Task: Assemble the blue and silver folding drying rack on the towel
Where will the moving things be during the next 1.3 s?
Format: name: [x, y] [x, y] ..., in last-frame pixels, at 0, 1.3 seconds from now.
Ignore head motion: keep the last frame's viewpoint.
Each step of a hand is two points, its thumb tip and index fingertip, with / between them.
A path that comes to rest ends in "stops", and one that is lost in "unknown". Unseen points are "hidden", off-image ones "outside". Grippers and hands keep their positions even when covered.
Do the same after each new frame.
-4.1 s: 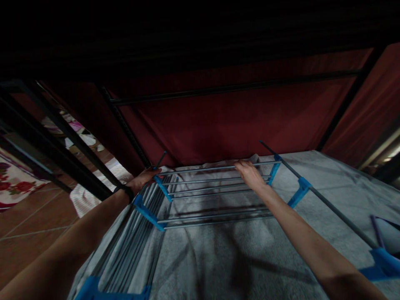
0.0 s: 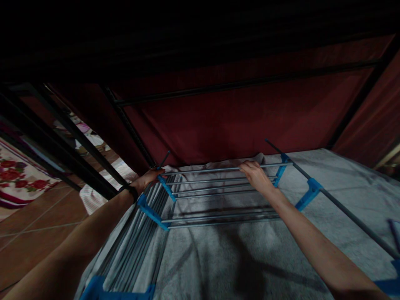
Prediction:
left hand: [169, 172]/[165, 172] [174, 169]/[175, 169]

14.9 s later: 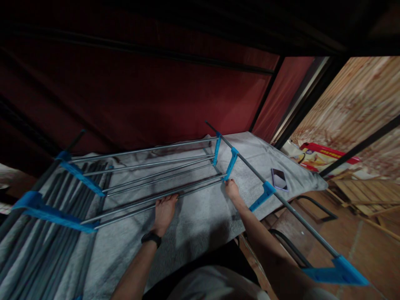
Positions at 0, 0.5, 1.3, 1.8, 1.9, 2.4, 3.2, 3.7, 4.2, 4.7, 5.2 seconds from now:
silver metal rod: hidden hidden hidden hidden hidden [165, 174] [164, 172] [166, 164] [167, 161] stops
left hand: [175, 200]/[179, 197] [175, 201]/[179, 197] [175, 201]/[179, 198] [175, 201]/[179, 197] [175, 201]/[179, 198] [170, 214]/[174, 204] [130, 187]/[131, 184] [169, 165]/[172, 159] [181, 162]/[185, 162] [182, 160]/[186, 159] [182, 159]/[186, 158]
right hand: [226, 183]/[225, 183] [229, 188]/[225, 185] [229, 187]/[225, 185] [229, 187]/[225, 186] [229, 188]/[225, 186] [225, 190]/[226, 184] [205, 169]/[200, 167] [212, 163]/[214, 158] [215, 158]/[213, 151] [214, 155]/[213, 154] [214, 154]/[213, 154]

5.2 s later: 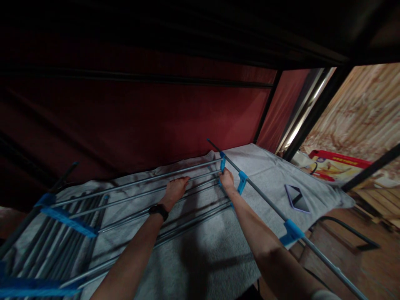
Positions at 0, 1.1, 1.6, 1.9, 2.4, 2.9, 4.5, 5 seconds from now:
silver metal rod: [169, 185] [168, 185] [167, 184] [168, 184] [166, 185] [161, 190] stops
left hand: [186, 183]/[190, 180] [186, 182]/[189, 179] [186, 182]/[190, 178] [186, 182]/[190, 179] [179, 188]/[184, 178] [128, 253]/[132, 244] unknown

